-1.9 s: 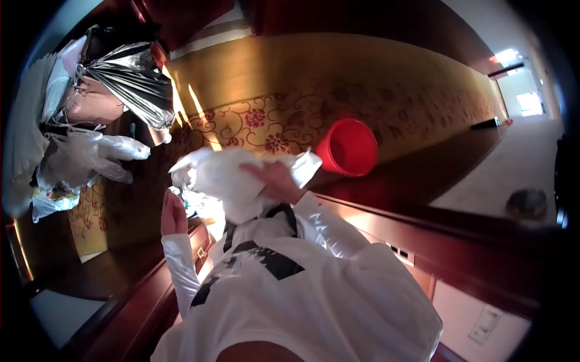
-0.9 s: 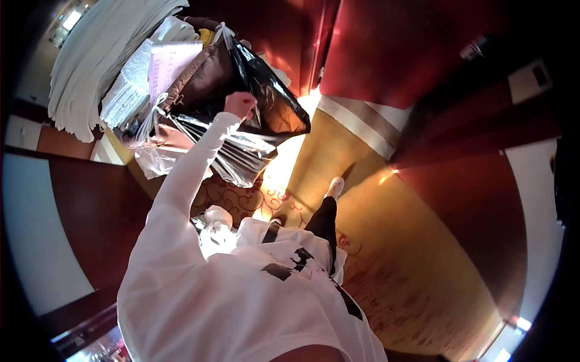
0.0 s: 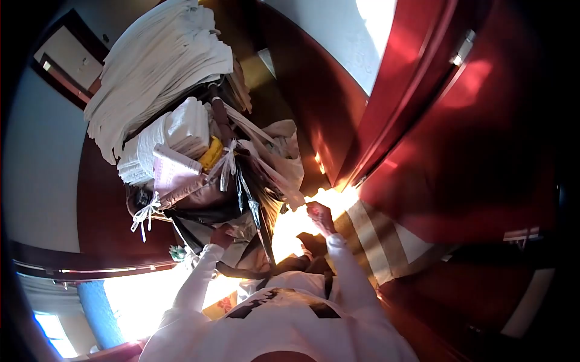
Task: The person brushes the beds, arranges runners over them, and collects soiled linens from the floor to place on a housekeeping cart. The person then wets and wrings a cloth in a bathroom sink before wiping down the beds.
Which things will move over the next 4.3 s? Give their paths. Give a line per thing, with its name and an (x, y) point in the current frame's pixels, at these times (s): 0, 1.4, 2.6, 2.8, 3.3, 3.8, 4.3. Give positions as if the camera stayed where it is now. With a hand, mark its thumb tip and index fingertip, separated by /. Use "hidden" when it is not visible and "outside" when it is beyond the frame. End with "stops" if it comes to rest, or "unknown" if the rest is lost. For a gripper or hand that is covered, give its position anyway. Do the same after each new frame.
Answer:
light green cloth: hidden hidden (237, 86) (254, 103) (255, 36) outside outside
left hand: (235, 241)/(229, 235) (206, 178)/(210, 191) (231, 277)/(231, 265) (260, 325)/(263, 312) (269, 352)/(268, 337) (257, 348)/(255, 332) outside
right hand: (307, 209)/(306, 207) (229, 74)/(230, 72) (243, 80)/(243, 76) (240, 72)/(242, 68) outside unknown

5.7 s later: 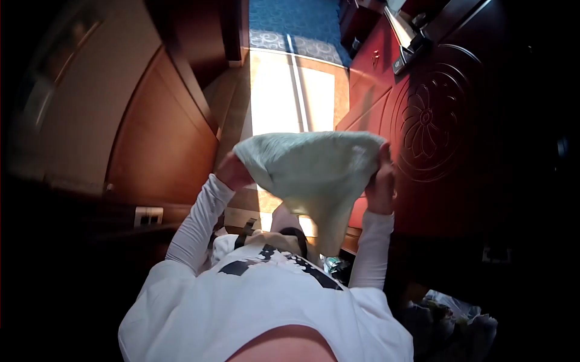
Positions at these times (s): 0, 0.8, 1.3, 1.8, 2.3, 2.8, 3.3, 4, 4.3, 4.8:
light green cloth: (313, 170) (238, 27) (205, 22) (126, 28) (73, 88) (85, 116) (85, 116) (72, 130) (78, 134) (83, 127)
dark wooden bathroom door: (201, 41) outside outside outside stops
left hand: (241, 146)/(264, 147) (193, 15)/(175, 27) outside/(139, 12) (117, 26)/(112, 31) (112, 59)/(109, 66) (101, 68)/(101, 73) (99, 75)/(99, 81) (88, 87)/(86, 93) (89, 85)/(87, 91) (84, 81)/(82, 86)
right hand: (387, 146)/(366, 143) outside outside (120, 3)/(116, 12) (63, 63)/(65, 69) (51, 153)/(55, 154) (44, 141)/(47, 143) (79, 124)/(71, 128) (81, 129)/(79, 137) (85, 126)/(83, 133)

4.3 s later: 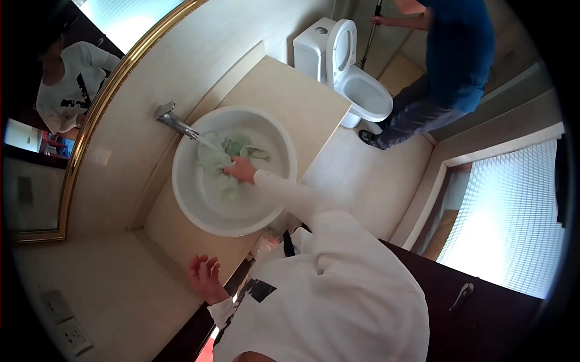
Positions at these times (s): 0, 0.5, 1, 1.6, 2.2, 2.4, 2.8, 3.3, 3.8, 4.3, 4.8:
light green cloth: (223, 161) (237, 169) (238, 181) (231, 181) (231, 170) (227, 180) (238, 168) (229, 182) (230, 180) (223, 158) (218, 158)
left hand: (202, 263)/(197, 256) (211, 258)/(206, 250) (213, 246)/(208, 238) (207, 181)/(228, 184) (202, 177)/(204, 185) (213, 178)/(223, 173) (185, 179)/(195, 180) (204, 176)/(215, 172) (217, 180)/(234, 185) (199, 161)/(201, 160) (208, 150)/(208, 146)
right hand: (223, 172)/(224, 160) (230, 179)/(231, 165) (230, 174)/(231, 158) (231, 169)/(237, 159) (242, 154)/(247, 142) (223, 173)/(224, 167) (250, 154)/(252, 146) (227, 163)/(232, 167) (238, 180)/(240, 174) (247, 137)/(247, 138) (222, 153)/(207, 136)

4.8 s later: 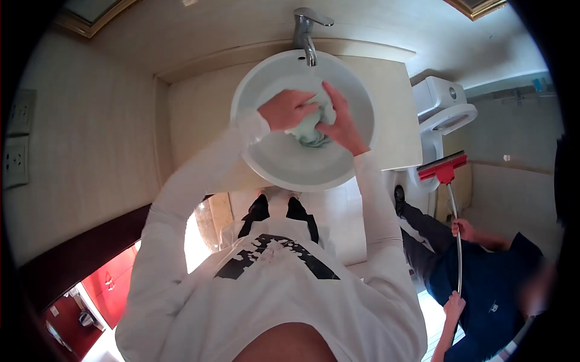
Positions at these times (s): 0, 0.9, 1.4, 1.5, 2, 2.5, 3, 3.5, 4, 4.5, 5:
light green cloth: (313, 122) (298, 123) (283, 135) (281, 132) (290, 137) (275, 143) (280, 145) (263, 152) (269, 152) (262, 145) (254, 148)
chrome faucet lever: (314, 16) (314, 16) (314, 16) (314, 16) (290, 15) (279, 22) stops
left hand: (316, 110)/(316, 101) (267, 140)/(271, 130) (234, 127)/(252, 101) (234, 122)/(251, 87) (265, 162)/(280, 124) (258, 138)/(274, 119) (262, 103)/(282, 112) (239, 112)/(272, 111) (286, 141)/(285, 137) (274, 140)/(264, 128) (259, 134)/(246, 128)
right hand: (319, 118)/(324, 90) (314, 148)/(316, 137) (320, 131)/(327, 118) (320, 124)/(328, 106) (292, 64)/(297, 30) (322, 120)/(324, 123) (308, 138)/(283, 128) (280, 160)/(259, 152) (250, 170)/(265, 148) (248, 169)/(266, 147) (251, 169)/(270, 144)

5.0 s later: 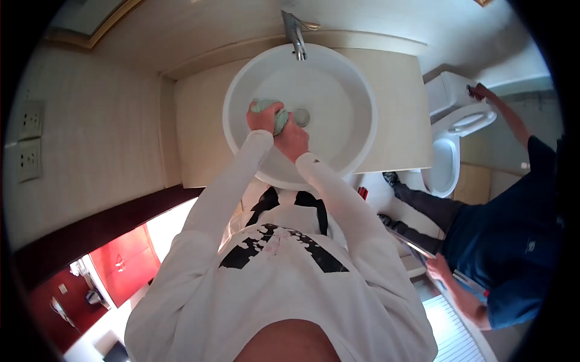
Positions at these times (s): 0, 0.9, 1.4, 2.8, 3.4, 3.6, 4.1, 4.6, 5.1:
light green cloth: (273, 116) (158, 244) (137, 290) (129, 316) (157, 350) outside outside outside outside
left hand: (277, 104)/(267, 100) (147, 245)/(147, 235) (136, 303)/(130, 292) (136, 328)/(129, 321) (157, 354)/(163, 353) outside outside outside outside
right hand: (269, 135)/(287, 115) (305, 127)/(307, 122) (313, 115)/(312, 111) (131, 257)/(136, 250) (152, 346)/(152, 349) (165, 361)/outside outside outside outside

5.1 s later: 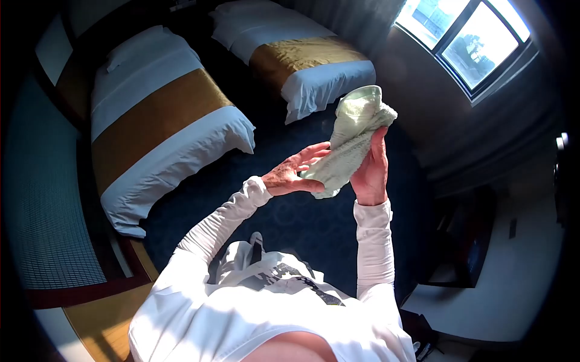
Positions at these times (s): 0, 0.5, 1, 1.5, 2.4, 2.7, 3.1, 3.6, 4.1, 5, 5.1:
light green cloth: (351, 140) (314, 56) (277, 31) (251, 6) outside outside (165, 8) (168, 43) (169, 53) (106, 78) (109, 85)
left hand: (322, 193)/(328, 146) (302, 40)/(314, 45) (267, 28)/(265, 33) (226, 15)/(225, 18) outside outside/(174, 2) (154, 14)/(148, 14) (174, 43)/(175, 43) (165, 62)/(156, 64) (110, 81)/(106, 79) (114, 88)/(109, 86)
right hand: (384, 130)/(362, 113) (341, 40)/(327, 45) (294, 20)/(294, 29) outside outside outside (173, 2)/(170, 3) (181, 30)/(180, 31) (165, 52)/(158, 55) (111, 70)/(108, 74) (113, 78)/(109, 82)

